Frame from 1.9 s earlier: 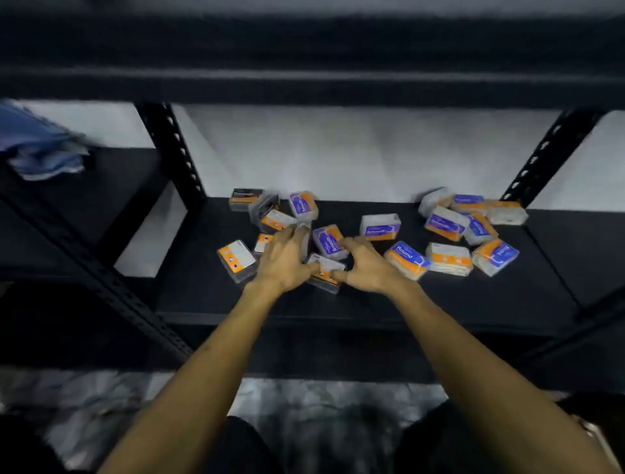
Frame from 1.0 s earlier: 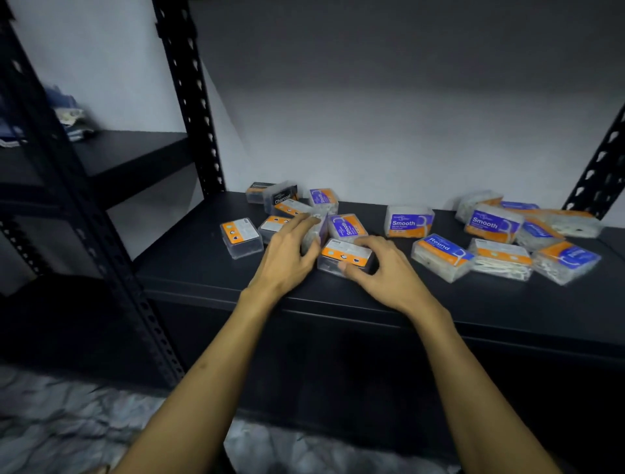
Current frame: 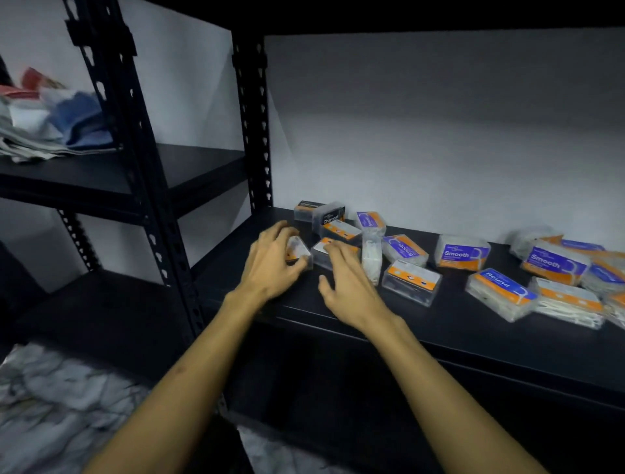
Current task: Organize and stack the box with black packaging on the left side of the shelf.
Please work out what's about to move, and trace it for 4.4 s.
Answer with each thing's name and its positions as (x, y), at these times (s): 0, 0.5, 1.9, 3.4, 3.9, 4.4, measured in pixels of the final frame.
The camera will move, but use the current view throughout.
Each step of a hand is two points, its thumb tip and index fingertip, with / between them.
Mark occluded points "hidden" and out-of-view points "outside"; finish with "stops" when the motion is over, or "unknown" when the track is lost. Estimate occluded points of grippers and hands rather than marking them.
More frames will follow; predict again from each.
black Charcoal floss box: (298, 252) (301, 259) (294, 267) (290, 260) stops
black Charcoal floss box: (328, 253) (344, 259) (344, 265) (346, 259) (349, 260) (346, 254)
left hand: (307, 258)/(297, 235) (310, 268)/(295, 244) (300, 282)/(294, 250) (306, 263)/(291, 247) stops
right hand: (321, 276)/(325, 243) (345, 272)/(350, 256) (345, 258)/(350, 243) (337, 255)/(351, 238) (348, 259)/(360, 240) (347, 256)/(358, 240)

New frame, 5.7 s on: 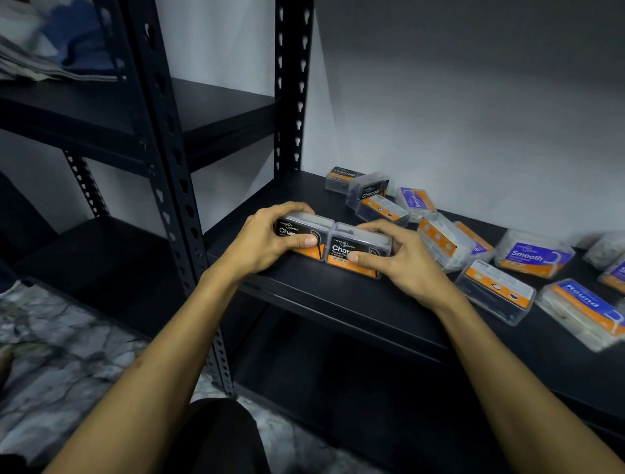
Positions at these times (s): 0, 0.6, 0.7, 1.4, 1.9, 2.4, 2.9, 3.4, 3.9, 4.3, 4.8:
black Charcoal floss box: (367, 189) (367, 189) (367, 189) (367, 189) (372, 185) (347, 194) (322, 197) (323, 198) (320, 203) (318, 208) (317, 216)
black Charcoal floss box: (382, 211) (382, 211) (382, 211) (382, 211) (377, 208) (373, 215) (371, 205) (368, 210) (372, 218) (370, 221) (372, 228)
left hand: (317, 241)/(314, 217) (317, 243)/(303, 209) (318, 243)/(303, 214) (302, 180)/(302, 184) (372, 186)/(371, 169) (335, 188)/(344, 180) (308, 187)/(311, 181) (308, 186)/(314, 183) (305, 187)/(313, 192) (331, 188)/(333, 197) (321, 203)/(324, 210)
right hand: (352, 257)/(353, 233) (353, 260)/(355, 234) (354, 261)/(354, 234) (417, 198)/(396, 198) (378, 227)/(378, 205) (368, 231)/(373, 204) (378, 204)/(379, 191) (369, 193)/(372, 189) (367, 213)/(371, 195) (379, 205)/(367, 197) (380, 215)/(370, 206)

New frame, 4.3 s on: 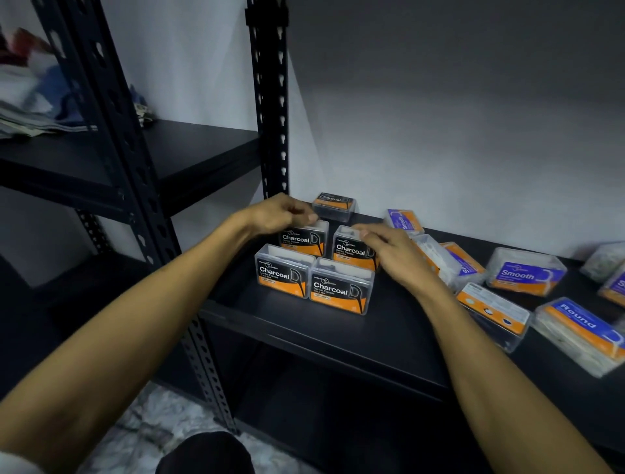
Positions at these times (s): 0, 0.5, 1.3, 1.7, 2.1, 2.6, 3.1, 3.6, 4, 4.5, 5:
black Charcoal floss box: (303, 238) (301, 247) (298, 252) (299, 255) (300, 255) (301, 255) (300, 254) (295, 250) stops
black Charcoal floss box: (354, 248) (356, 256) (346, 257) (346, 261) stops
left hand: (314, 218)/(317, 226) (304, 234)/(308, 240) (309, 237)/(311, 246) (311, 241)/(305, 244) (311, 239)/(304, 245) (310, 236)/(307, 244) (310, 239)/(306, 247) (297, 214)/(295, 216) (290, 222)/(293, 219) (286, 210)/(293, 222) (260, 181)/(285, 208)
right hand: (362, 233)/(350, 225) (362, 244)/(352, 234) (332, 283)/(335, 246) (329, 291)/(336, 250) (328, 293)/(336, 254) (328, 292)/(335, 254) (327, 294)/(334, 252) (363, 217)/(353, 218) (329, 295)/(332, 250) (328, 293)/(333, 255) (370, 213)/(352, 225)

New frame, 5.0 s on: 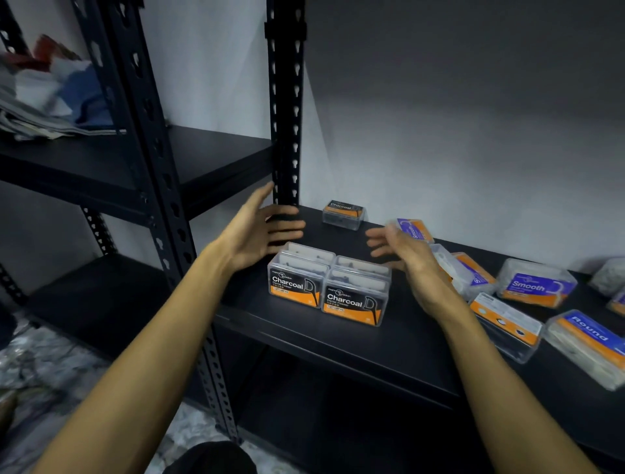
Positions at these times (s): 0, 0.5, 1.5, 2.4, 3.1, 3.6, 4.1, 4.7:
black Charcoal floss box: (343, 215) (340, 213) (353, 237) (364, 243) stops
left hand: (276, 189)/(299, 216) (300, 222)/(301, 221) (354, 238)/(352, 230) (359, 252)/(359, 229) (371, 238)/(364, 232) (499, 248)/(496, 229) (524, 259)/(521, 243) (506, 200)/(487, 223)
right hand: (387, 223)/(367, 234) (350, 226)/(349, 211) (351, 253)/(352, 241) (506, 252)/(496, 247) (616, 265)/(603, 255) outside outside outside

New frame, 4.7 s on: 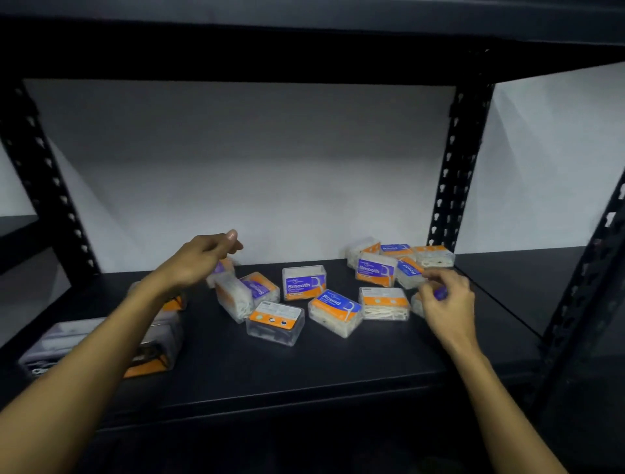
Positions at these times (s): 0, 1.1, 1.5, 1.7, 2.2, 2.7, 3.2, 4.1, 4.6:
black Charcoal floss box: (51, 359) (51, 359) (51, 359) (51, 359) (51, 359) (51, 359) (51, 359) (51, 359) (63, 370)
black Charcoal floss box: (72, 330) (72, 330) (72, 330) (72, 330) (72, 330) (72, 330) (72, 330) (72, 330) (89, 338)
black Charcoal floss box: (164, 328) (164, 328) (164, 328) (164, 328) (164, 328) (164, 328) (164, 328) (164, 328) (150, 325)
black Charcoal floss box: (168, 301) (168, 301) (168, 301) (168, 301) (168, 301) (168, 301) (121, 304) (108, 313) (114, 315)
black Charcoal floss box: (275, 323) (275, 323) (274, 323) (267, 316) (253, 302) (211, 277) (178, 288) (159, 303) (139, 310)
left hand: (236, 230)/(244, 248) (212, 293)/(218, 273) (246, 302)/(256, 277) (249, 299)/(253, 278) (238, 306)/(236, 283) (156, 276)/(158, 266) (113, 297)/(124, 288) (90, 309)/(103, 300) (100, 309)/(103, 309)
right hand: (425, 285)/(421, 276) (317, 316)/(325, 296) (271, 346)/(281, 312) (272, 325)/(275, 309) (262, 294)/(262, 290) (204, 283)/(216, 268) (167, 293)/(172, 273) (143, 298)/(147, 295) (113, 361)/(139, 296)

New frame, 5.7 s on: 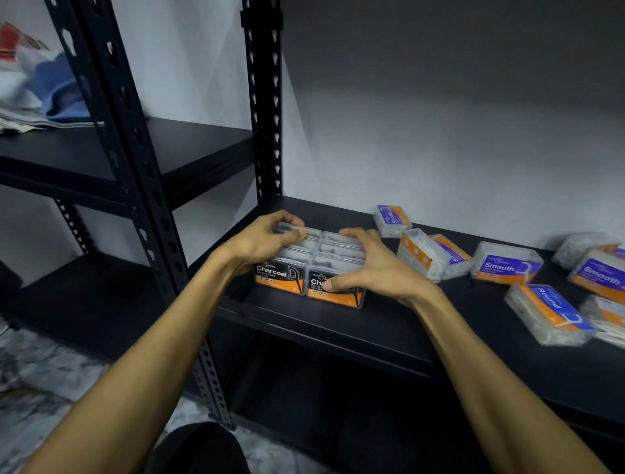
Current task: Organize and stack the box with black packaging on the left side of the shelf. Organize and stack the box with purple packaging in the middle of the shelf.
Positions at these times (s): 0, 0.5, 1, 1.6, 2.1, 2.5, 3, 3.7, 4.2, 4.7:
black Charcoal floss box: (280, 275) (278, 272) (275, 268) (264, 261) stops
black Charcoal floss box: (292, 254) (291, 252) (289, 248) (269, 237) stops
black Charcoal floss box: (301, 237) (300, 235) (299, 233) (277, 225) stops
black Charcoal floss box: (341, 240) (337, 240) (333, 235) (360, 240) stops
purple Smooth floss box: (423, 254) (423, 254) (423, 254) (423, 254) (427, 245) (426, 257) (438, 270) (436, 289) (439, 293) (441, 300)
purple Smooth floss box: (451, 255) (451, 255) (451, 255) (451, 255) (451, 255) (451, 255) (465, 272) (487, 314) (497, 312) (513, 295)
left hand: (306, 232)/(304, 228) (305, 232)/(303, 226) (303, 226)/(299, 221) (377, 217)/(366, 206) (449, 254)/(421, 240) (427, 250)/(418, 243) (437, 263)/(430, 252) (423, 272)/(428, 267) (437, 269)/(432, 271) (449, 276)/(447, 275)
right hand: (325, 285)/(336, 231) (319, 284)/(333, 230) (314, 277)/(332, 222) (442, 243)/(451, 216) (505, 270)/(497, 241) (498, 270)/(492, 238) (467, 294)/(476, 273) (494, 335)/(496, 269) (499, 320)/(481, 274) (519, 296)/(515, 262)

